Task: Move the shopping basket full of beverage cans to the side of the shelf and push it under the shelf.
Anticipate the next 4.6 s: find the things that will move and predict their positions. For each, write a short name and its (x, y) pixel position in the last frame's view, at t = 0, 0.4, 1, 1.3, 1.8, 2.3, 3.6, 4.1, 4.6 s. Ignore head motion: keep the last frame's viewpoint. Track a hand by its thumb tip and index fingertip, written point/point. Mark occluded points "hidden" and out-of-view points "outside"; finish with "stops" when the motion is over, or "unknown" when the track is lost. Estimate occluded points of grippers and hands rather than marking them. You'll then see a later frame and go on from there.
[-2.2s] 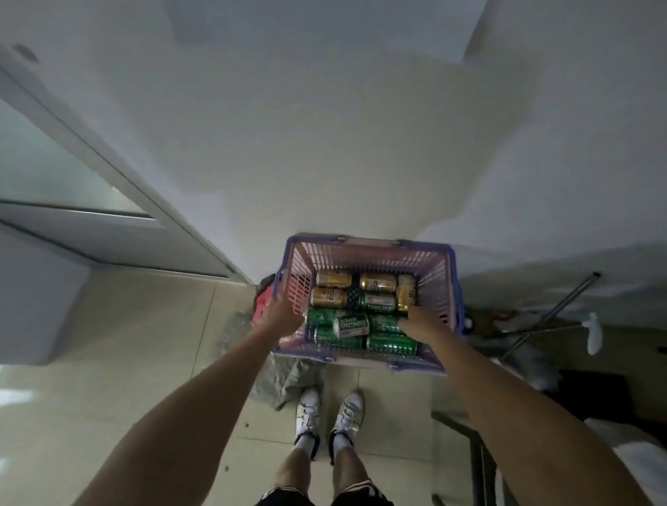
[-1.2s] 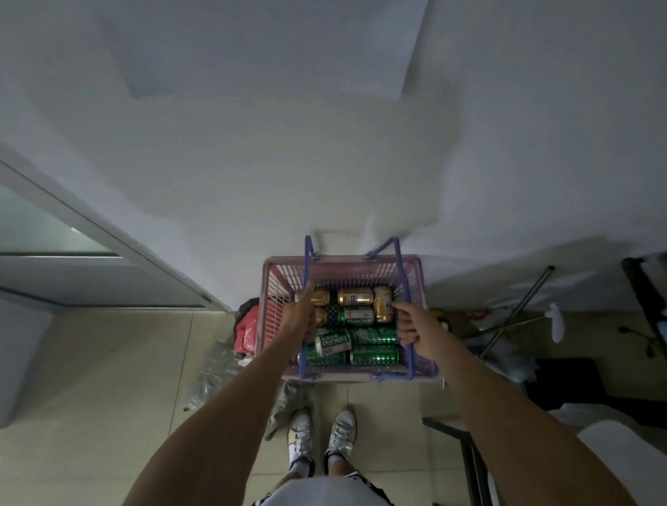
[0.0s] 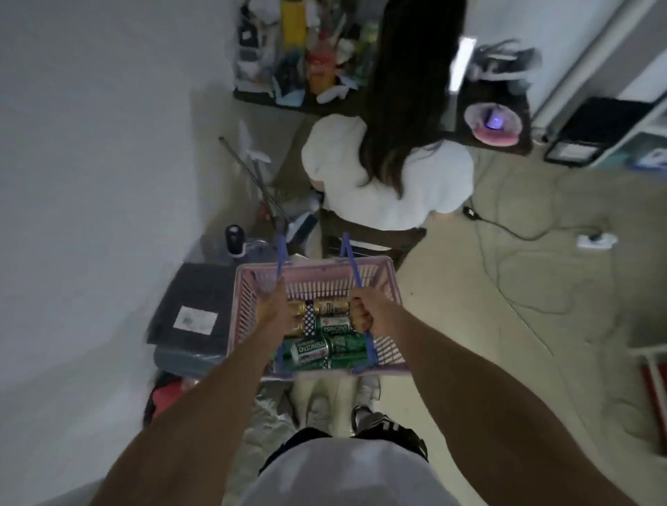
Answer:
pink shopping basket with blue handles: (318, 320) (471, 358) (611, 331) (642, 281) outside outside outside outside outside
tall green soda can: (302, 365) (410, 381) (521, 341) (550, 296) (606, 265) (642, 232) outside outside outside
tall green soda can: (349, 361) (451, 414) (553, 389) (581, 342) (628, 302) outside outside outside outside
tall green soda can: hidden hidden (534, 321) (565, 279) (621, 246) (657, 214) outside outside outside
tall green soda can: (347, 343) (471, 396) (592, 372) (624, 324) outside outside outside outside outside
green Tsingtao beer can: (311, 351) (428, 375) (546, 345) (576, 299) (629, 265) (665, 231) outside outside outside
green Tsingtao beer can: (333, 324) (458, 371) (581, 354) (611, 309) (661, 275) outside outside outside outside
left hand: (286, 275)/(279, 287) (445, 304)/(438, 323) (594, 287)/(580, 297) (631, 246)/(617, 253) outside outside outside outside outside
right hand: (350, 303)/(364, 301) (488, 366)/(508, 372) (634, 364)/(649, 367) outside outside outside outside outside outside

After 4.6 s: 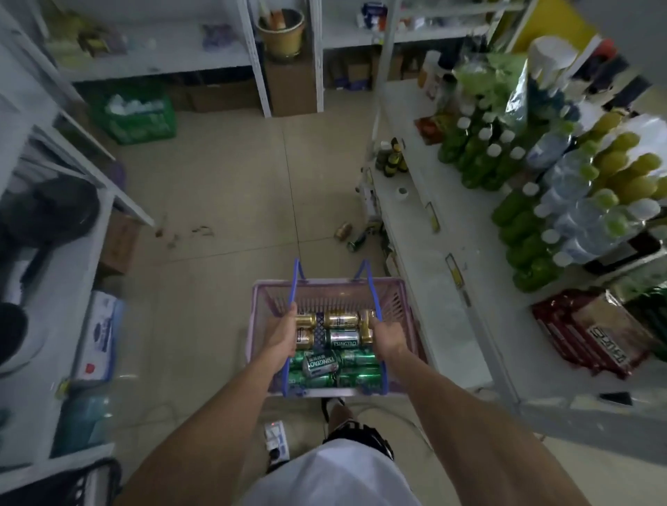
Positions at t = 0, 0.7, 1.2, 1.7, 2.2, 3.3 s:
pink shopping basket with blue handles: (333, 338) (341, 263) (366, 276) (367, 301) (359, 308) (352, 321)
tall green soda can: (312, 380) (314, 283) (338, 276) (348, 300) hidden (334, 311)
tall green soda can: (360, 377) (342, 299) (347, 302) (354, 320) (347, 324) (340, 341)
tall green soda can: (298, 361) (321, 261) (353, 261) (352, 277) (352, 288) (344, 303)
tall green soda can: (359, 358) (347, 295) (356, 308) (360, 326) (354, 329) (349, 344)
green Tsingtao beer can: (321, 363) (327, 273) (352, 275) (357, 300) (349, 306) (342, 319)
green Tsingtao beer can: (343, 338) (351, 278) (370, 298) (369, 315) (362, 319) (359, 331)
left hand: (296, 303)/(298, 327) (334, 235)/(323, 255) (370, 253)/(348, 259) (367, 286)/(351, 288) (362, 295)/(343, 296) (321, 287)/(322, 284)
right hand: (369, 322)/(370, 334) (363, 284)/(358, 290) (363, 313)/(355, 313) (362, 335)/(356, 332) (355, 338)/(349, 336) (330, 370)/(329, 379)

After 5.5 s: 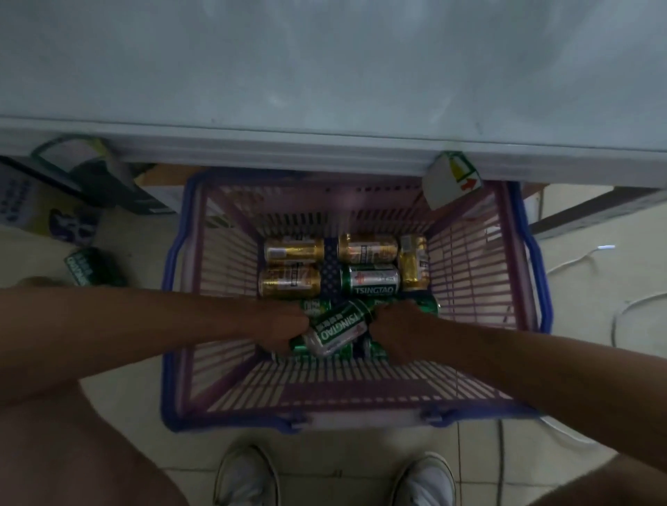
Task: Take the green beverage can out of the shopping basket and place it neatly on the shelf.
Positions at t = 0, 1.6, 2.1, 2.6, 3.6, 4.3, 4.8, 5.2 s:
tall green soda can: (311, 346) (315, 358) (307, 336) (297, 311) outside outside outside outside
tall green soda can: (388, 346) (396, 356) (408, 342) (449, 322) hidden outside outside outside
left hand: (294, 351)/(308, 317) (316, 369)/(337, 312) unknown
right hand: (393, 350)/(391, 339) (391, 349)/(353, 335) (415, 353)/(385, 330) (426, 313)/(396, 239) outside outside outside (287, 28)/outside

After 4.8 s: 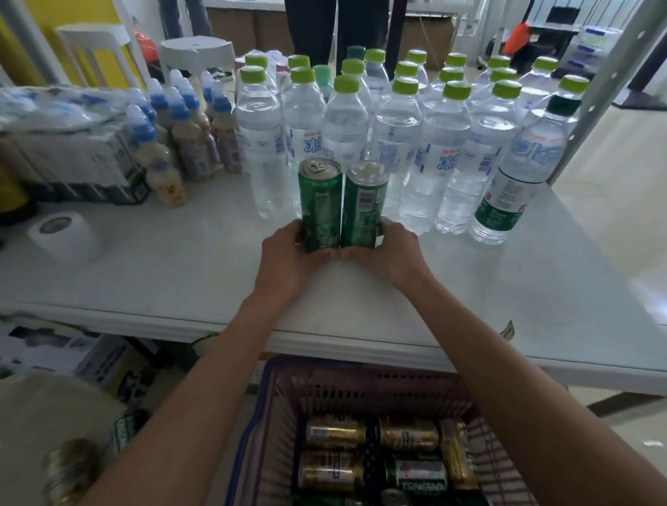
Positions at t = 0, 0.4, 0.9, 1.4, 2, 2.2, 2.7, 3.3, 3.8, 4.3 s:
tall green soda can: outside outside outside outside outside outside outside (394, 444) (401, 272) (414, 242)
tall green soda can: outside outside outside outside outside outside (444, 477) (532, 436) (532, 326) (514, 275)
left hand: (342, 248)/(322, 230) (333, 262)/(308, 248) (400, 350)/(391, 358) (385, 479)/(382, 476) outside/(333, 499) outside outside/(348, 497) (380, 478)/(403, 418) (412, 287)/(396, 250) (432, 256)/(408, 228)
right hand: (333, 247)/(355, 223) (361, 271)/(383, 245) (435, 348)/(445, 363) (430, 505)/(430, 501) outside/(426, 498) outside/(428, 489) outside/(434, 440) (518, 472)/(489, 379) (511, 344)/(508, 301) (480, 293)/(506, 250)

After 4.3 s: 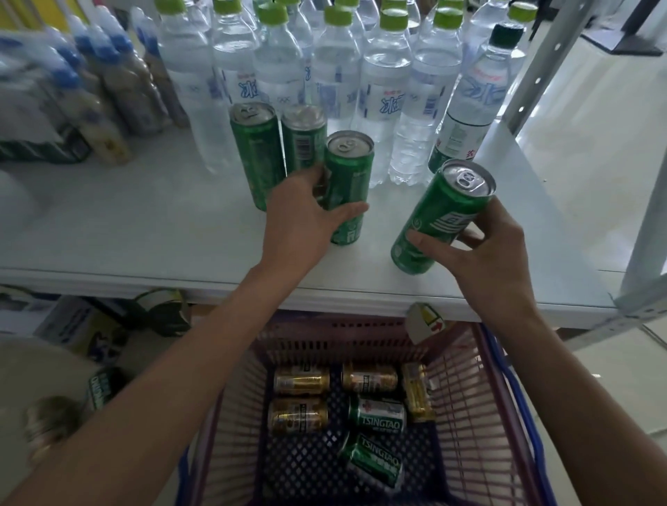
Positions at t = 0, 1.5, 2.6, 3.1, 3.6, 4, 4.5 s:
tall green soda can: (346, 188) (349, 169) (349, 161) stops
tall green soda can: (442, 217) (416, 185) (393, 161) stops
green Tsingtao beer can: (372, 461) (372, 461) (372, 461) (372, 461) (376, 473) (376, 484) (367, 477)
left hand: (369, 203)/(347, 175) (341, 221)/(335, 221) (351, 353)/(354, 355) (343, 455)/(342, 458) (349, 478)/(370, 444) (361, 478)/(372, 451) (362, 492)/(368, 437)
right hand: (414, 238)/(442, 194) (386, 198)/(414, 184) (387, 325)/(390, 326) (375, 459)/(380, 459) (397, 446)/(386, 391) (390, 449)/(380, 395) (403, 442)/(395, 381)

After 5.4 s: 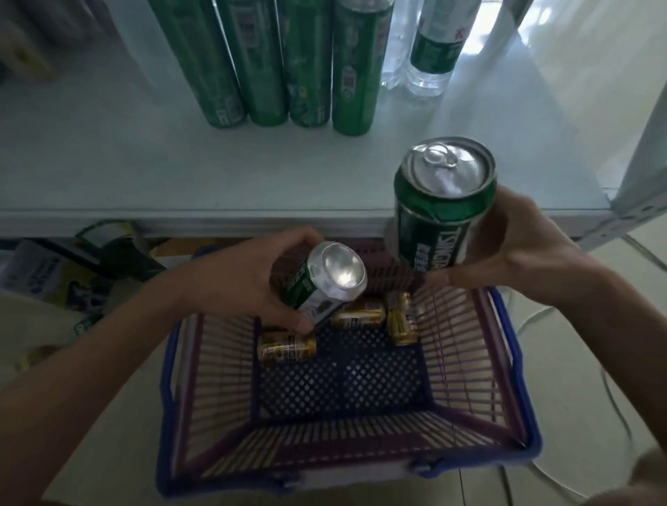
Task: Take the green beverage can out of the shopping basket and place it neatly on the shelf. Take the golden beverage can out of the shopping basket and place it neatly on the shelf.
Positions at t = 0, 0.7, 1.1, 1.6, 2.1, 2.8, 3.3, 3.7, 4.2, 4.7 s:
green Tsingtao beer can: (322, 284) (384, 117) (401, 109) (402, 95) (402, 88) (401, 79) (400, 79) (403, 89) (403, 89) hidden
green Tsingtao beer can: (440, 207) (496, 102) (474, 115) (459, 111) (462, 96) (461, 88) (460, 83) (461, 88) (461, 88) hidden
left hand: (312, 327)/(332, 255) (419, 121)/(388, 66) (440, 117)/(400, 52) (423, 132)/(399, 82) (408, 148)/(397, 119) (388, 143)/(391, 121) (388, 153)/(407, 119) (367, 162)/(390, 152) (323, 312)/(334, 317) (311, 349)/(303, 347)
right hand: (436, 267)/(422, 189) (453, 150)/(488, 108) (442, 160)/(477, 115) (431, 153)/(473, 112) (438, 132)/(471, 100) (437, 121)/(468, 94) (441, 115)/(475, 88) (453, 133)/(482, 115) (368, 281)/(382, 299) (357, 340)/(357, 332)

